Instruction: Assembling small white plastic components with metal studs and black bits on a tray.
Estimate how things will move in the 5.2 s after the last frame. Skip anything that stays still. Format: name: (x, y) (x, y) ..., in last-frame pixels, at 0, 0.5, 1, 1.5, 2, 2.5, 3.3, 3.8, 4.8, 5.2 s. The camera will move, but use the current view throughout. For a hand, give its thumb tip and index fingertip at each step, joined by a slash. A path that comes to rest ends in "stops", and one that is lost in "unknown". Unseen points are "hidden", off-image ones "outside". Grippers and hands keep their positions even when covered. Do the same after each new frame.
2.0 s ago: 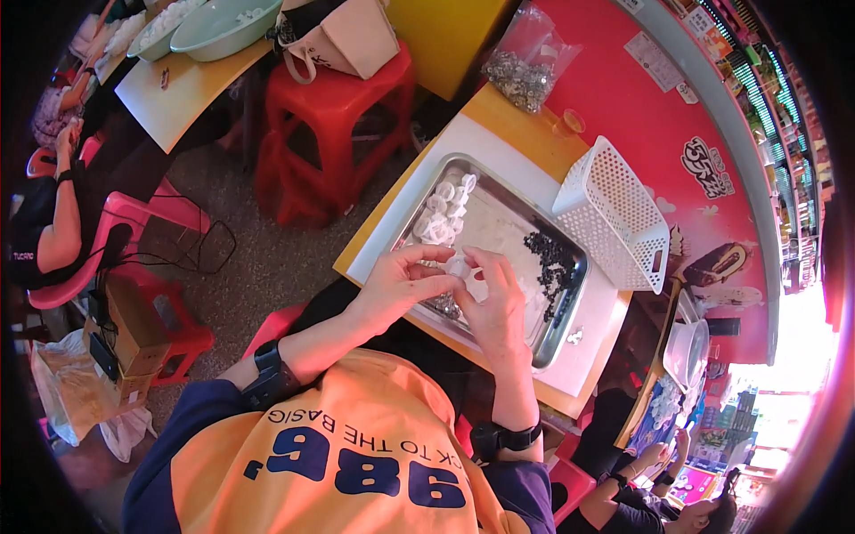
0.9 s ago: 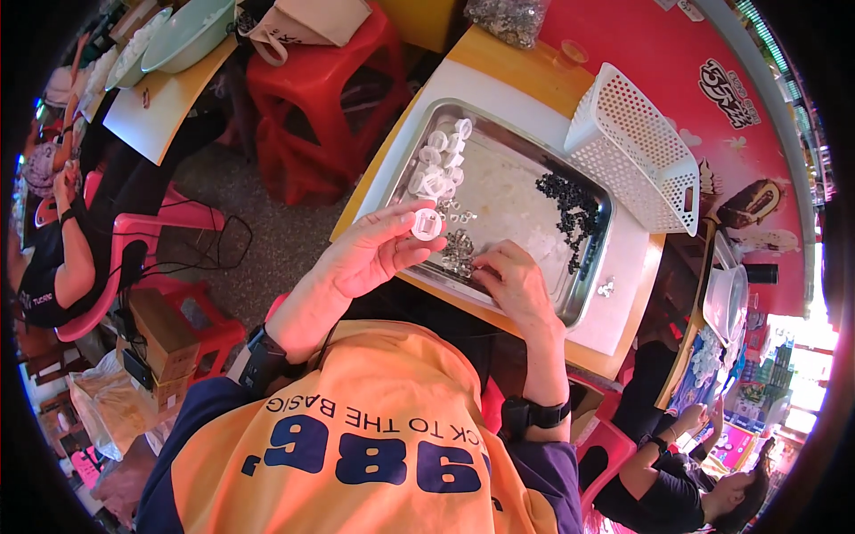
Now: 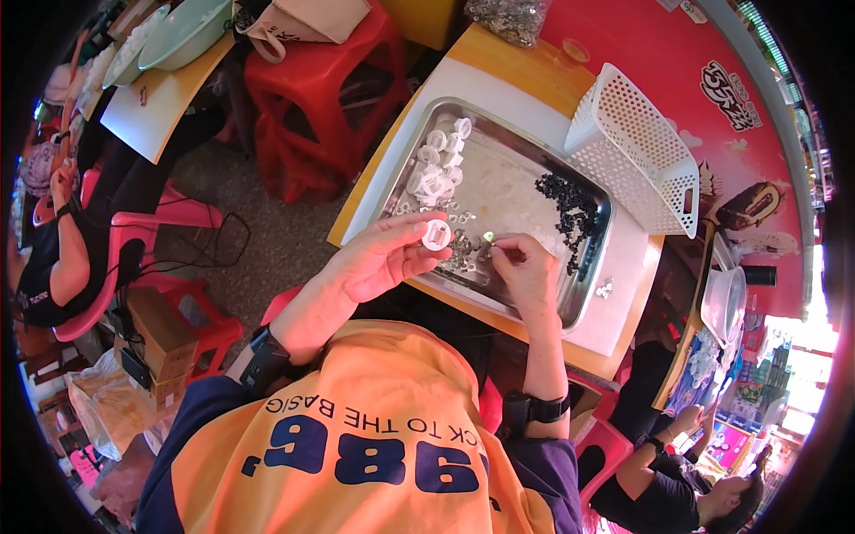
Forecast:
white round plastic cap: (436, 235) (436, 236) (437, 237) (437, 238) (439, 239) (454, 238) (468, 250) (469, 244) (466, 257) (465, 258)
small metal stud: (488, 239) (499, 246) (485, 240) (480, 247) (491, 244) (508, 239) (473, 254) (468, 249) (464, 260) (464, 259)
right hand: (496, 250)/(498, 244) (510, 248)/(507, 242) (500, 250)/(496, 239) (494, 254)/(492, 243) (499, 246)/(496, 246) (512, 247)/(507, 240) (484, 264)/(486, 250) (470, 269)/(473, 248) (467, 281)/(467, 264) (465, 279)/(471, 265)

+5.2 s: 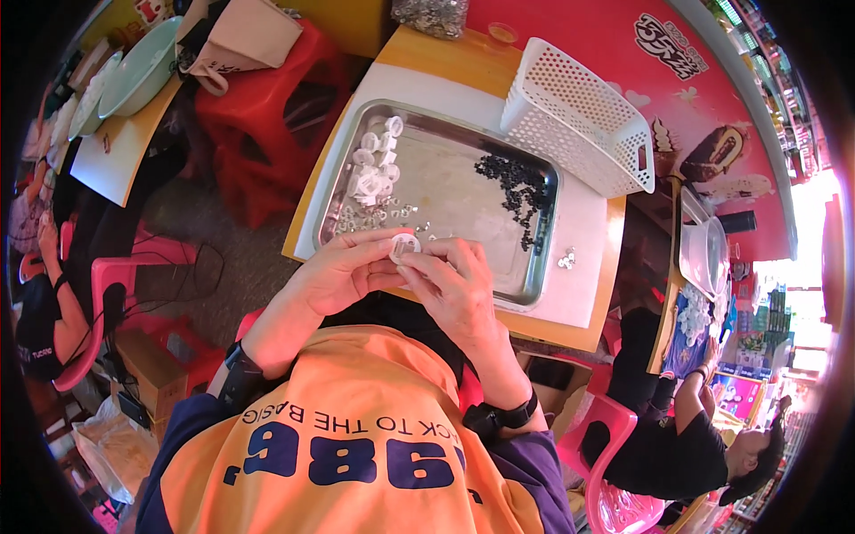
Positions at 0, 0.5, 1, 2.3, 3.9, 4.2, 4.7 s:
white round plastic cap: (405, 248) (395, 243) (396, 244) (391, 261) (405, 255) stops
small black plastic bit: hidden hidden (497, 227) (398, 257) (404, 248) stops
left hand: (383, 237)/(408, 232) (373, 230)/(396, 226) (373, 231)/(400, 228) (377, 232)/(397, 244) (390, 246)/(402, 243) stops
right hand: (408, 269)/(408, 253) (518, 223)/(518, 218) (505, 219)/(497, 221) (410, 262)/(408, 248) (417, 245)/(417, 239) (410, 248)/(413, 244) (407, 245)/(416, 246)

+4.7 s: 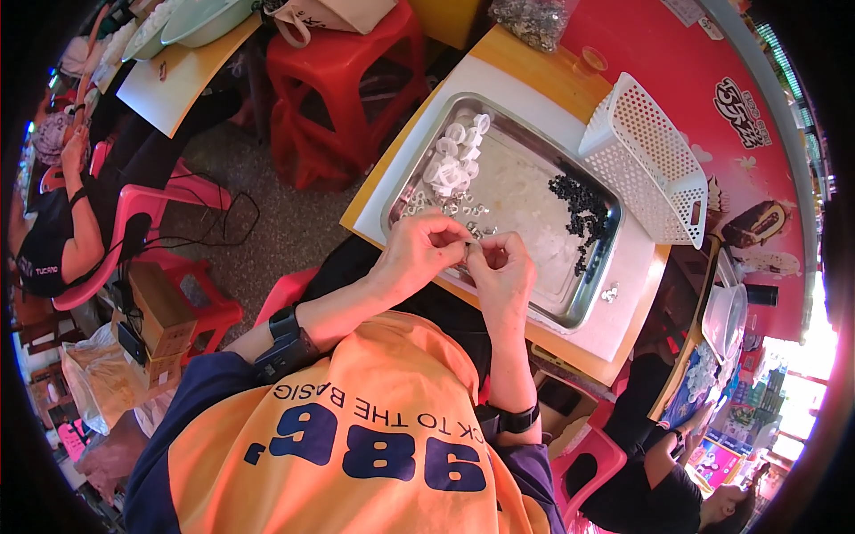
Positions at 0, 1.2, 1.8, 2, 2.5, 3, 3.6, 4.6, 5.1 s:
white round plastic cap: (472, 248) (479, 248) (604, 174) hidden hidden hidden hidden hidden hidden
white round plastic cap: hidden hidden hidden hidden (489, 164) (463, 222) (428, 232) (475, 229) (491, 230)
small metal stud: hidden hidden hidden hidden hidden hidden hidden (519, 236) (494, 233)
left hand: (463, 245)/(465, 240) (463, 247)/(475, 241) (448, 220)/(463, 205) (441, 219)/(457, 210) (427, 210)/(441, 201) (440, 211)/(463, 201) (408, 216)/(430, 215) (461, 208)/(477, 214) (478, 211)/(490, 217)
right hand: (473, 245)/(481, 248) (476, 246)/(486, 240) (617, 176)/(618, 176) (635, 142)/(649, 137) (493, 161)/(495, 159) (493, 225)/(485, 219) (505, 251)/(508, 243) (527, 238)/(522, 231) (500, 245)/(505, 230)

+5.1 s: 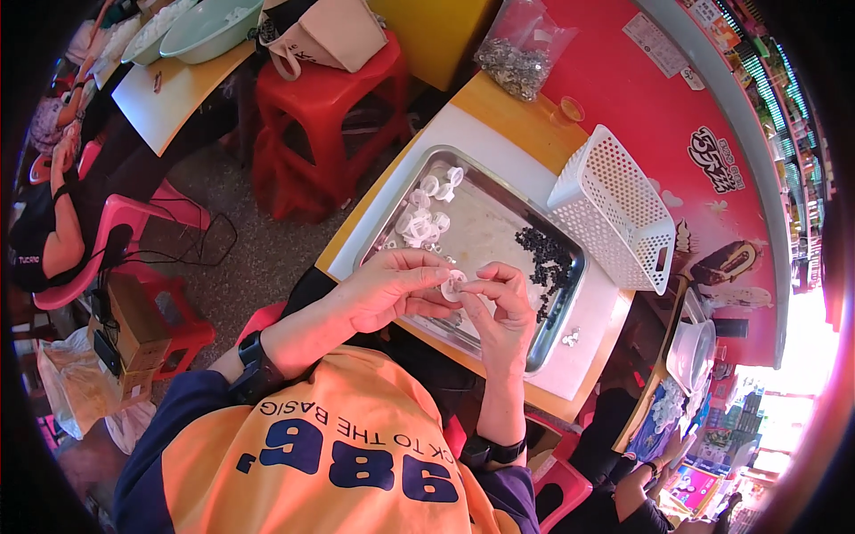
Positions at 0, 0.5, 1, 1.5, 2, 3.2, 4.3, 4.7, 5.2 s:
white round plastic cap: (454, 284) (451, 285) (445, 293) (450, 301) (448, 304) (451, 300) (448, 301) (444, 309) (435, 315)
small metal stud: (457, 286) (452, 287) (445, 295) (448, 303) (447, 305) (451, 300) (448, 301) hidden hidden
small black plastic bit: hidden hidden hidden hidden hidden hidden (501, 305) (476, 304) (442, 308)
left hand: (443, 267)/(453, 271) (436, 268)/(452, 269) (437, 287)/(448, 284) (444, 300)/(458, 295) (441, 298)/(455, 295) (434, 289)/(458, 287) (432, 278)/(450, 286) (433, 282)/(446, 297) (433, 285)/(441, 302)
right hand: (462, 296)/(467, 283) (449, 304)/(456, 287) (445, 314)/(449, 298) (448, 315)/(450, 307) (443, 323)/(448, 309) (451, 321)/(463, 306) (508, 309)/(505, 299) (474, 310)/(478, 299) (448, 317)/(454, 306)

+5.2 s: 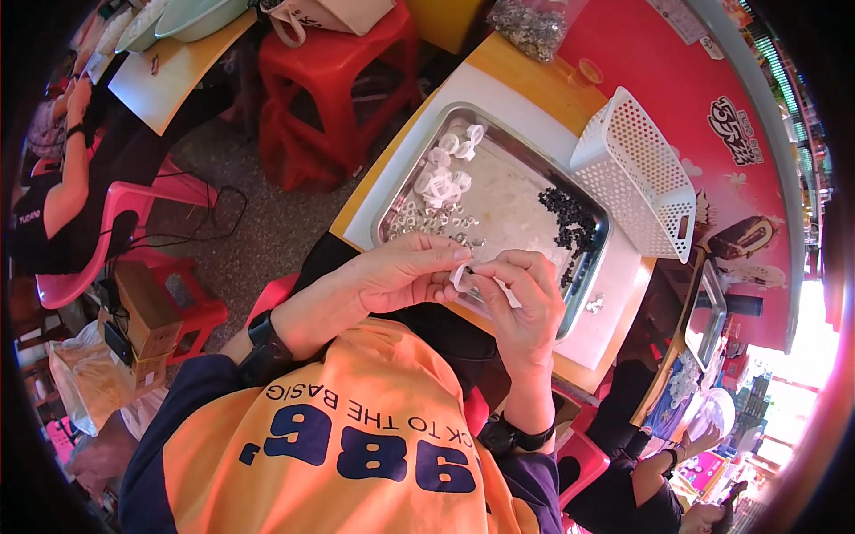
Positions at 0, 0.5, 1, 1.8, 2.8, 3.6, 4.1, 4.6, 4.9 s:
small black plastic bit: (470, 270) (465, 276) (465, 286) (471, 271) stops
left hand: (460, 245)/(468, 264) (458, 255)/(461, 273) (460, 266)/(455, 283) (459, 271)/(463, 263) stops
right hand: (476, 280)/(484, 268) (470, 283)/(480, 274) (468, 291)/(480, 279) (470, 280)/(481, 270) (470, 272)/(476, 268) (469, 264)/(475, 259) (466, 268)/(471, 261) stops

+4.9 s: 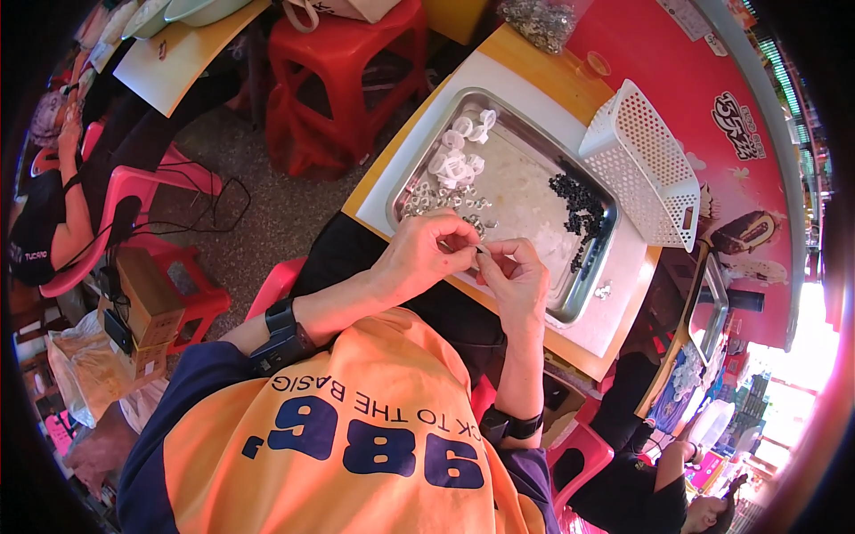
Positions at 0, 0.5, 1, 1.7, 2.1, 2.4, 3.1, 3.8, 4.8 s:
white round plastic cap: (480, 251) (478, 251) (479, 245) (483, 249) (491, 250) (656, 155) hidden hidden hidden
white round plastic cap: hidden hidden hidden hidden hidden hidden (504, 192) (481, 228) (443, 215)
left hand: (469, 252)/(471, 243) (467, 252)/(469, 243) (467, 234)/(471, 233) (470, 249)/(480, 243) (463, 229)/(478, 228) (446, 210)/(463, 209) (443, 197)/(452, 194) (466, 239)/(472, 223) (433, 203)/(442, 196)
right hand: (479, 253)/(484, 250) (477, 253)/(483, 252) (479, 243)/(483, 235) (478, 248)/(487, 241) (514, 238)/(513, 232) (640, 188)/(641, 179) (510, 198)/(507, 187) (486, 241)/(498, 230) (503, 230)/(503, 222)

